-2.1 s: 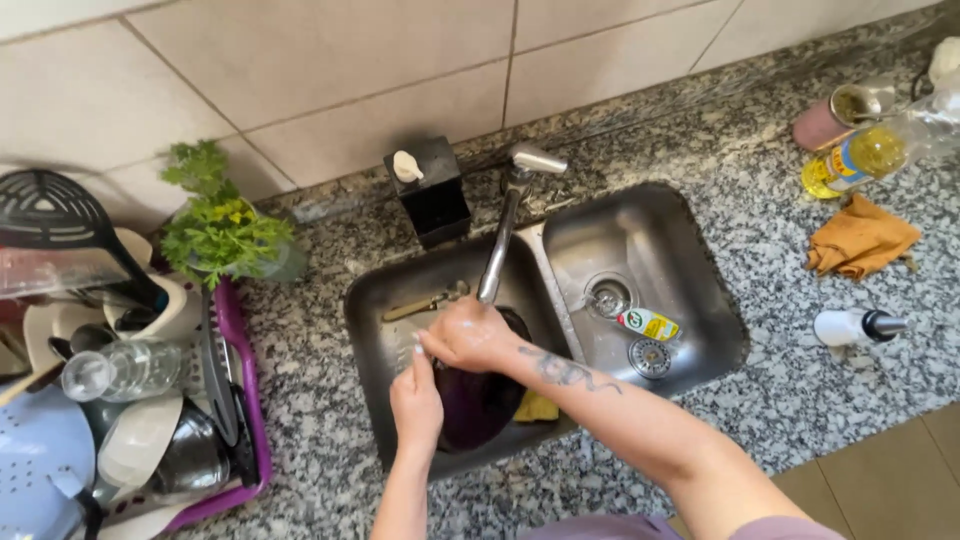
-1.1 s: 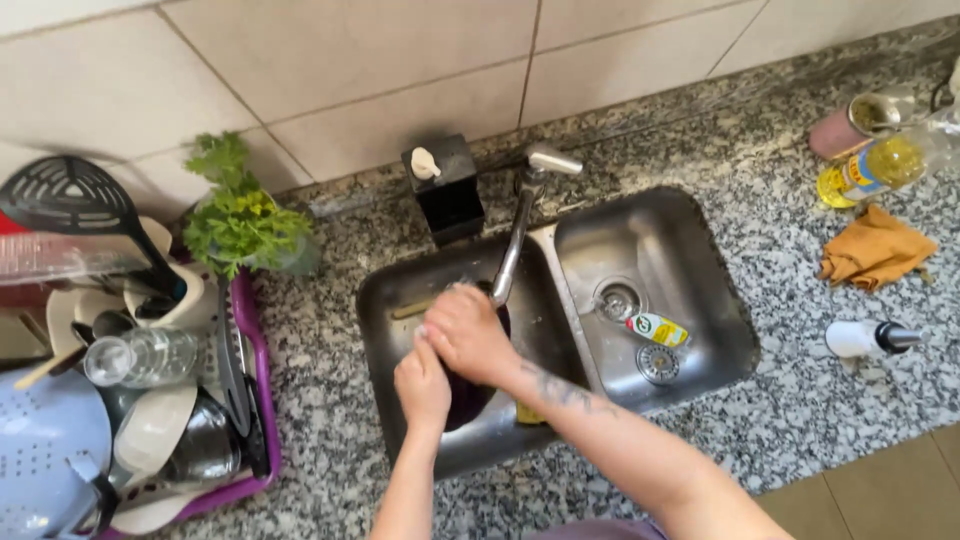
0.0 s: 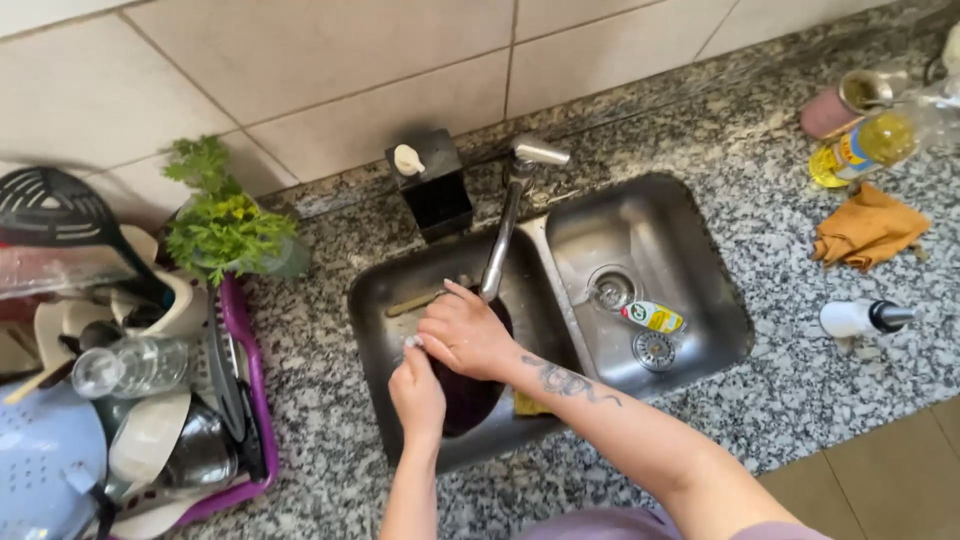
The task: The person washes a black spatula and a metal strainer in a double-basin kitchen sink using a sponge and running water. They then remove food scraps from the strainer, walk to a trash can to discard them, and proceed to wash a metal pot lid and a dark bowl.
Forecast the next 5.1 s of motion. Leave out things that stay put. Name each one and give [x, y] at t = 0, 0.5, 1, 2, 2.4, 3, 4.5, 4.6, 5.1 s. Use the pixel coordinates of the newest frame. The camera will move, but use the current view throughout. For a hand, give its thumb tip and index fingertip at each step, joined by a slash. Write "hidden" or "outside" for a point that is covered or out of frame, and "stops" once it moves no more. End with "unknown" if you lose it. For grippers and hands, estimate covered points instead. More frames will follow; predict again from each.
purple metal pot lid with black knob: [465, 369] [452, 374] [452, 354] [449, 364] [450, 356] [454, 354] [443, 345] [440, 345] [471, 367]
left hand: [409, 353]/[433, 373] [371, 409]/[402, 403] [397, 347]/[426, 348] [388, 366]/[402, 408] [383, 407]/[412, 387] [385, 350]/[421, 355] [352, 366]/[384, 358] [347, 363]/[381, 354] [395, 351]/[431, 363]
right hand: [424, 330]/[443, 336] [500, 319]/[493, 325] [441, 326]/[438, 287] [478, 287]/[466, 284] [498, 291]/[487, 301] [445, 303]/[441, 270] [479, 268]/[479, 272] [473, 301]/[467, 265] [435, 321]/[425, 285]

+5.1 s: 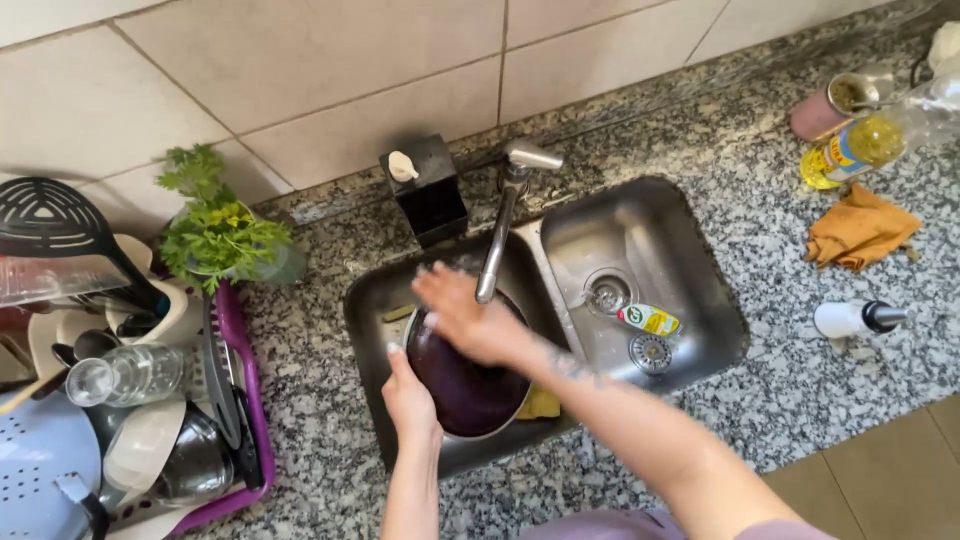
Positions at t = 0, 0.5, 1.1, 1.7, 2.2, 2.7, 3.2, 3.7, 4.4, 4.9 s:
purple metal pot lid with black knob: [466, 364] [467, 338] [478, 312] [461, 335] [479, 343] [469, 357] [467, 354] [460, 378] [470, 345] [468, 320]
left hand: [390, 349]/[427, 361] [508, 375]/[501, 361] [511, 406]/[506, 364] [455, 397]/[424, 357] [458, 400]/[428, 355] [453, 409]/[412, 358] [449, 411]/[404, 355] [423, 419]/[390, 344] [399, 370]/[450, 360] [399, 348]/[408, 334]
right hand: [430, 319]/[420, 284] [511, 315]/[516, 302] [534, 285]/[534, 281] [496, 304]/[509, 285] [449, 363]/[434, 358] [471, 340]/[453, 333] [444, 385]/[430, 375] [461, 309]/[438, 311] [536, 331]/[495, 309] [545, 305]/[518, 308]

